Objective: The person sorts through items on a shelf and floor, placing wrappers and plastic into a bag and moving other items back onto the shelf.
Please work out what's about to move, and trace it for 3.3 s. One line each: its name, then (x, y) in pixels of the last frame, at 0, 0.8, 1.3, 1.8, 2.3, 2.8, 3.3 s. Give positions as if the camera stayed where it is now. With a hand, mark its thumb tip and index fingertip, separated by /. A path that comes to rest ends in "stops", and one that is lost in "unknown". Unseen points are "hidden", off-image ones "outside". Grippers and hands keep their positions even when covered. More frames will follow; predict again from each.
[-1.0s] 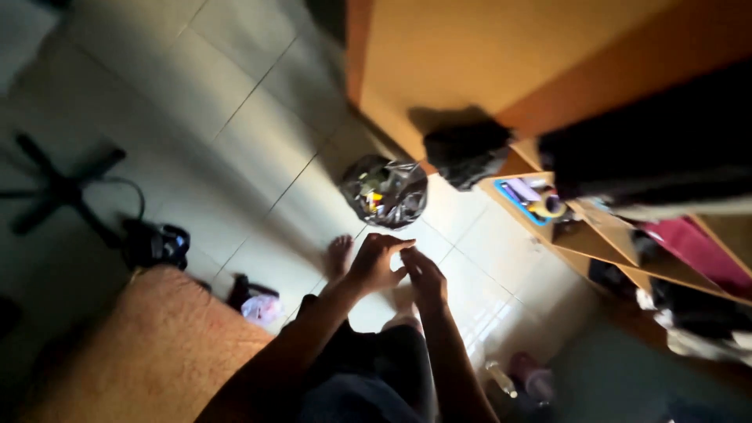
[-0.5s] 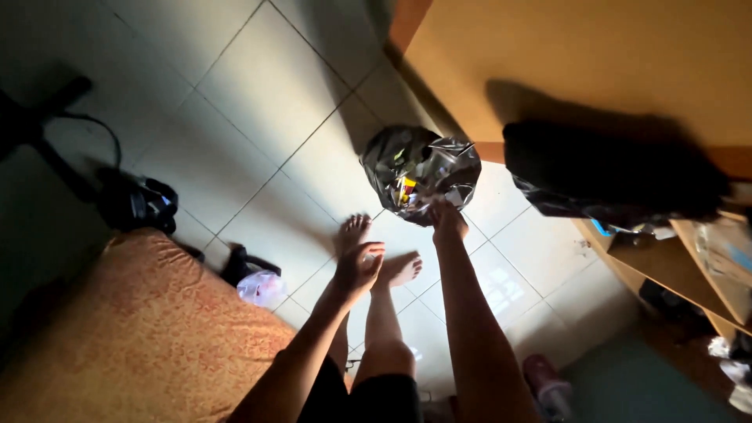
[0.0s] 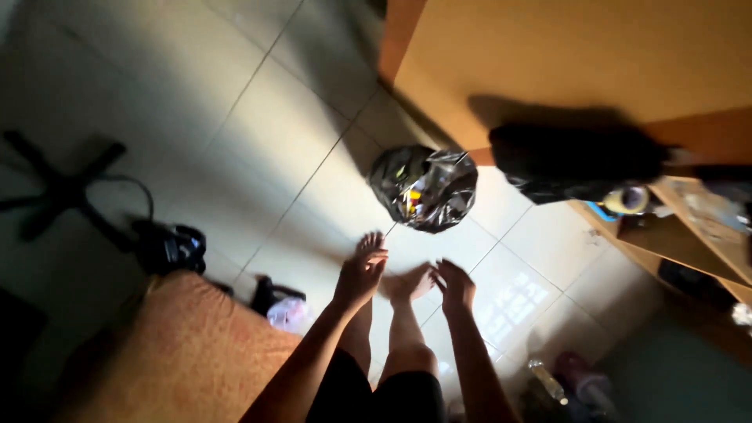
left hand: (386, 259)/(388, 253) outside outside outside outside unknown
right hand: (440, 266)/(445, 260) outside outside outside outside outside unknown

